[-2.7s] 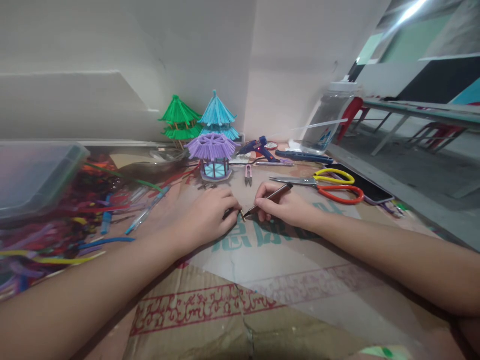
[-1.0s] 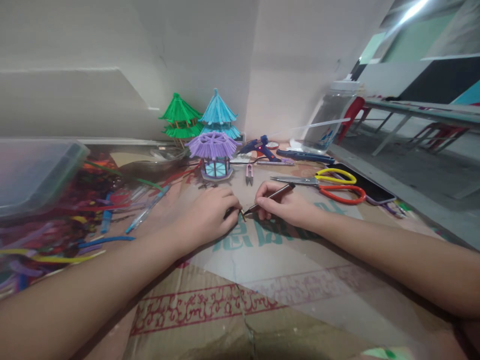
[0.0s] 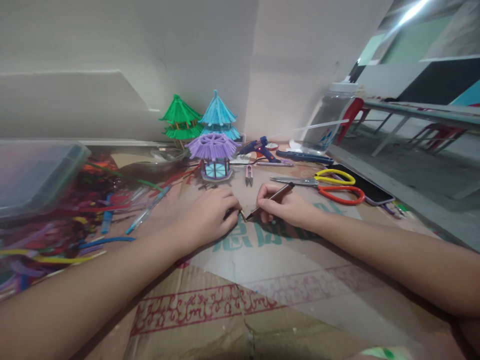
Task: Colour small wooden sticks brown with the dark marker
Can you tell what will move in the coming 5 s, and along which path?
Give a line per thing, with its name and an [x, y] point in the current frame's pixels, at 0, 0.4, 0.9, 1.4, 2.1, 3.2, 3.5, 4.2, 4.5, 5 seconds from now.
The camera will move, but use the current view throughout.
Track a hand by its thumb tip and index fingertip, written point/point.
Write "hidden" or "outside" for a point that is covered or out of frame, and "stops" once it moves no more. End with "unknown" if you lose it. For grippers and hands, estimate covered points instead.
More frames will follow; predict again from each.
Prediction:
dark brown marker: [271, 200] [271, 200] [272, 199] [272, 199] [268, 201] [271, 195] [272, 192] [276, 189] [285, 191] [281, 197]
small wooden stick: [244, 216] [243, 217] [244, 216] [244, 216] [242, 216] [243, 213] [242, 211] [243, 208] stops
left hand: [236, 212]/[239, 213] [236, 213]/[239, 213] [236, 212]/[239, 213] [236, 212]/[239, 213] [236, 213]/[239, 214] [246, 221]/[242, 211] [245, 220]/[241, 212] [243, 216]/[242, 208] [242, 214]/[246, 200] [245, 215]/[248, 199]
right hand: [253, 206]/[261, 208] [253, 205]/[262, 206] [254, 204]/[263, 205] [254, 202]/[263, 205] [252, 207]/[257, 208] [255, 196]/[259, 199] [257, 193]/[260, 196] [260, 187]/[262, 194] [270, 186]/[265, 192] [260, 199]/[265, 198]

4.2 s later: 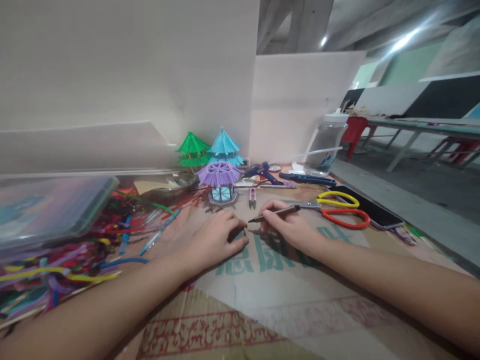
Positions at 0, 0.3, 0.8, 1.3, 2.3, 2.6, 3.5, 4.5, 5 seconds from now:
dark brown marker: [275, 214] [283, 216] [279, 222] [276, 224] stops
left hand: [246, 240]/[245, 231] [245, 237]/[249, 223] [247, 239]/[251, 222] [247, 238]/[250, 223] stops
right hand: [260, 212]/[263, 219] [269, 211]/[265, 217] [260, 223]/[265, 223] [258, 227]/[258, 226] [257, 229]/[258, 230] [257, 229]/[257, 230] [256, 234]/[257, 235] [258, 230]/[256, 230] [257, 231]/[256, 231]

